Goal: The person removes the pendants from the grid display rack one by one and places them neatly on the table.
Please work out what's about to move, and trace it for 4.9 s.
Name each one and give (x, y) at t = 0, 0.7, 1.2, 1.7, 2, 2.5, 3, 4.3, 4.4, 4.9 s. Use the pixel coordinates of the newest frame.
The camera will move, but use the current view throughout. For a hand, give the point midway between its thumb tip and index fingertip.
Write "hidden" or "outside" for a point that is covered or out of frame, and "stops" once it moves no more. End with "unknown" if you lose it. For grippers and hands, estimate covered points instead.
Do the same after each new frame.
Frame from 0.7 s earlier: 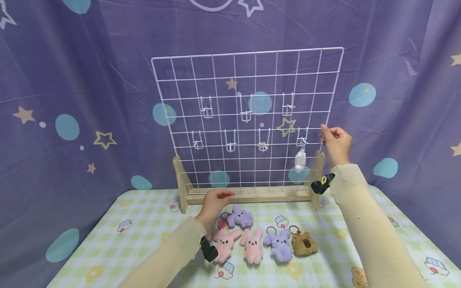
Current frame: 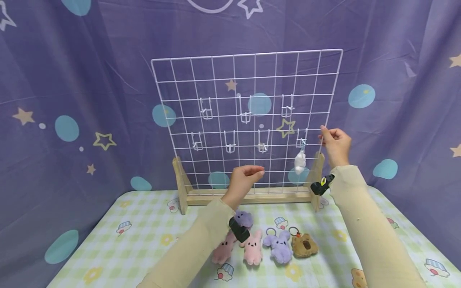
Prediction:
white plush dog pendant: (300, 161) (300, 161) (300, 161) (300, 161) (301, 162) (304, 161) (307, 166) (282, 197) (280, 199) (269, 211)
left hand: (259, 171) (280, 155) (290, 152) (295, 148) (297, 147) (299, 148) (302, 151) (277, 185) (275, 187) (265, 198)

